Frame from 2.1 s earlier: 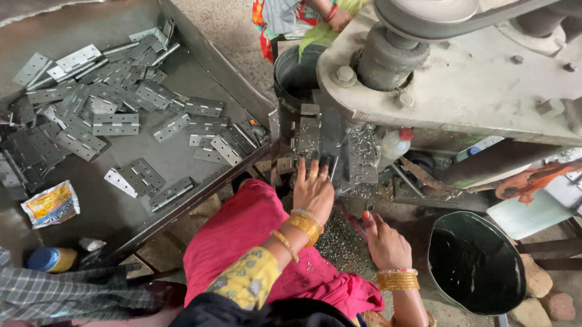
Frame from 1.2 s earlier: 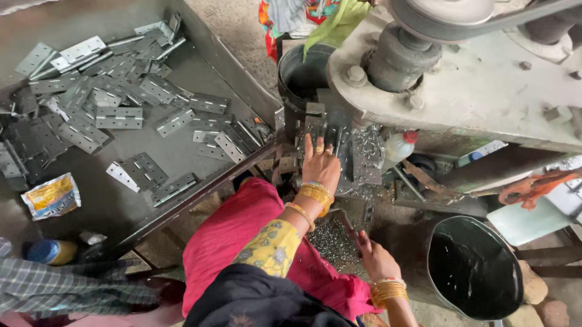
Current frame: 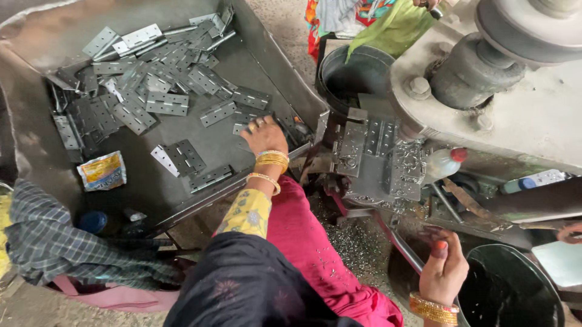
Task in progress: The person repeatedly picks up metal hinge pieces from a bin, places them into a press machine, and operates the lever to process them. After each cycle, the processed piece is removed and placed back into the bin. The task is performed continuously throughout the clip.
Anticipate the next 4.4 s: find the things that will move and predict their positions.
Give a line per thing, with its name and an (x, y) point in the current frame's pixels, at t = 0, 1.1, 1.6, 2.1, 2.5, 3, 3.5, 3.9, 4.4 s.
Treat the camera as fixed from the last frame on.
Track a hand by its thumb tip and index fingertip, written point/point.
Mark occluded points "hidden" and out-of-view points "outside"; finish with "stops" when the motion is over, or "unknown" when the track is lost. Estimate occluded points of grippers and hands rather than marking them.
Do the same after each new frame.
press lever handle: (406, 250) (380, 254) (375, 253) (372, 245) (378, 247) (379, 248) (390, 255) (395, 257) (384, 231)
steel hinge: (271, 133) (370, 170) (373, 174) (374, 164) (382, 154) (380, 144) (379, 166) (388, 170) (368, 173)
left hand: (273, 126)/(267, 119) (365, 194)/(362, 178) (368, 194)/(363, 180) (368, 187)/(362, 179) (373, 174)/(367, 167) (366, 167)/(366, 158) (366, 189)/(364, 173) (389, 187)/(388, 178) (367, 185)/(361, 178)
right hand: (439, 237)/(434, 234) (394, 249)/(397, 251) (387, 253)/(387, 273) (382, 253)/(381, 272) (386, 252)/(383, 274) (394, 251)/(389, 266) (419, 251)/(419, 244) (421, 243)/(422, 241) (403, 235)/(411, 235)

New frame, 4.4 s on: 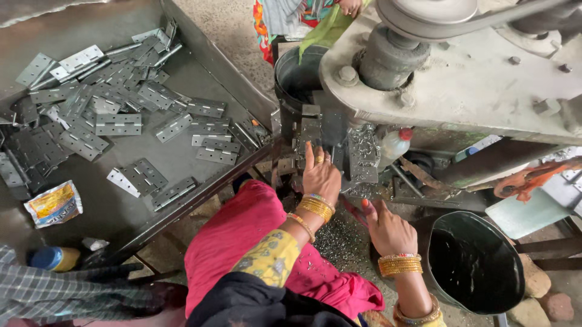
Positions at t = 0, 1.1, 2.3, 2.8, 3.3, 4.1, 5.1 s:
press lever handle: (355, 212) (346, 231) (367, 213) (367, 222) (369, 219) (372, 226) (352, 230)
steel hinge: (329, 158) (329, 132) (326, 119) stops
steel hinge: (218, 152) (218, 152) (219, 142) (219, 147) (217, 145) (225, 147) (333, 149)
left hand: (332, 170)/(326, 165) (329, 158)/(326, 148) (224, 144)/(220, 135) (237, 151)/(227, 129) (230, 154)/(223, 143) (224, 150)/(223, 137) (333, 172)/(328, 166)
right hand: (371, 212)/(380, 211) (356, 235)/(360, 251) (392, 199)/(392, 193) (394, 204)/(391, 203) (391, 203)/(391, 204) (391, 207)/(389, 208) (364, 235)/(364, 247)

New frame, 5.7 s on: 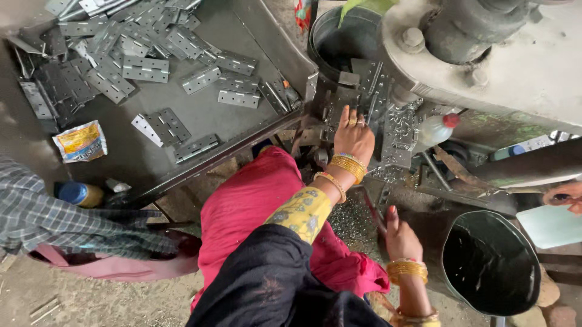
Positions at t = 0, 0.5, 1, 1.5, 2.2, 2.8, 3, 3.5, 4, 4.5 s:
press lever handle: (375, 213) (369, 216) (364, 209) (387, 210) (386, 206) (375, 212) (369, 209) (371, 214) (376, 203) (397, 224)
steel hinge: (366, 111) (371, 107) (371, 101) (368, 161) (361, 130) (371, 111) (375, 108) (373, 105) (375, 96) (376, 100)
left hand: (364, 138)/(360, 130) (367, 130)/(364, 122) (363, 125)/(362, 117) (361, 171)/(366, 161) (355, 149)/(354, 140) (358, 142)/(358, 139) (360, 143)/(359, 139) (360, 137)/(360, 127) (364, 124)/(361, 117) (298, 104)/(290, 100)
right hand: (386, 219)/(383, 237) (382, 221)/(383, 237) (373, 218)/(372, 234) (421, 194)/(415, 193) (418, 193)/(412, 195) (387, 219)/(381, 240) (374, 216)/(374, 238) (382, 215)/(380, 233) (389, 209)/(388, 226) (425, 213)/(418, 209)

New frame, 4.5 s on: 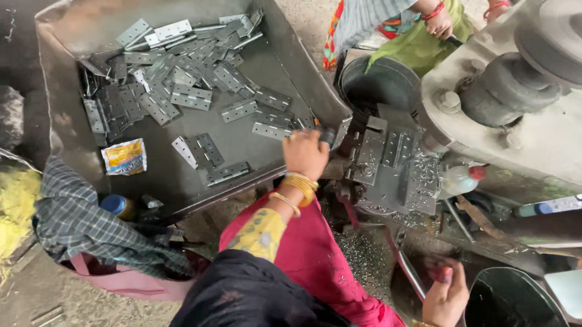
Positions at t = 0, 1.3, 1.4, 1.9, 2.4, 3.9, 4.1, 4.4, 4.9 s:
press lever handle: (409, 272) (406, 258) (402, 256) (398, 257) (381, 251) (378, 262) (382, 254) (391, 258) (389, 255)
steel hinge: (271, 131) (339, 162) (379, 185) (383, 189) (394, 174) (399, 151) (399, 152) (393, 214) (403, 196)
left hand: (321, 143)/(313, 139) (328, 170)/(332, 164) (366, 194)/(368, 190) (373, 203)/(371, 190) (376, 197)/(372, 181) (382, 172)/(381, 161) (381, 172)/(382, 161) (372, 214)/(374, 208) (388, 209)/(385, 204)
right hand: (439, 264)/(432, 259) (436, 249)/(429, 251) (433, 248)/(425, 251) (426, 250)/(420, 254) (390, 262)/(389, 281) (386, 265)/(389, 283) (387, 267)/(394, 275) (407, 263)/(412, 258) (393, 273)/(404, 267)

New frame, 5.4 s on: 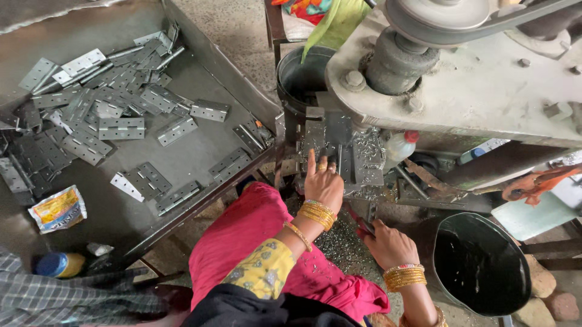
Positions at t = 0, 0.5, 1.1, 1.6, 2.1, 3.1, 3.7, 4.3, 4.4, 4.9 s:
press lever handle: (358, 221) (356, 230) (358, 226) (356, 229) (357, 230) (355, 227) (355, 233) (358, 214) (360, 215) (364, 220)
steel hinge: (336, 160) (332, 154) (331, 159) (328, 144) (338, 135) (329, 130) (331, 131) (330, 124) stops
steel hinge: (229, 165) (229, 165) (229, 165) (229, 165) (229, 165) (229, 165) (229, 165) (229, 149) (230, 148) (235, 153)
left hand: (332, 186)/(331, 182) (332, 173)/(329, 171) (329, 175)/(330, 173) (335, 163)/(331, 164) (333, 151)/(332, 149) (328, 173)/(325, 154) (337, 151)/(334, 141) (228, 154)/(221, 136) (226, 156)/(222, 144) (230, 154)/(231, 142)
right hand: (364, 232)/(375, 230) (358, 245)/(367, 249) (363, 243)/(370, 245) (360, 244)/(364, 247) (356, 239)/(366, 245) (357, 244)/(365, 249) (354, 245)/(358, 246) (376, 214)/(383, 217) (374, 215)/(383, 218) (374, 220)/(381, 218)

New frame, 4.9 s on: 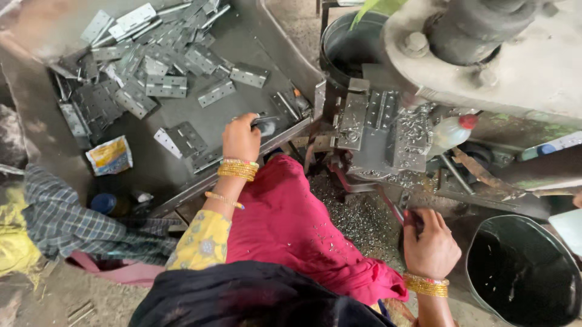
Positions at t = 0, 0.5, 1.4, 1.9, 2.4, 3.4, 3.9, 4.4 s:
press lever handle: (394, 209) (384, 204) (377, 217) (382, 214) (389, 216) (382, 214) (377, 225) (378, 223)
steel hinge: (264, 124) (367, 143) (369, 119) (376, 110) (379, 142) (372, 134) (374, 127) (380, 117)
left hand: (258, 125)/(260, 113) (362, 171)/(360, 154) (366, 143)/(362, 134) (362, 153)/(363, 130) (364, 167)/(362, 150) (362, 171)/(362, 154) (367, 150)/(365, 141) (367, 145)/(365, 136)
right hand: (405, 211)/(413, 210) (390, 220)/(401, 214) (377, 230)/(386, 236) (380, 231)/(389, 236) (405, 220)/(412, 212) (389, 227)/(398, 227) (378, 232)/(385, 237) (372, 232)/(379, 239)

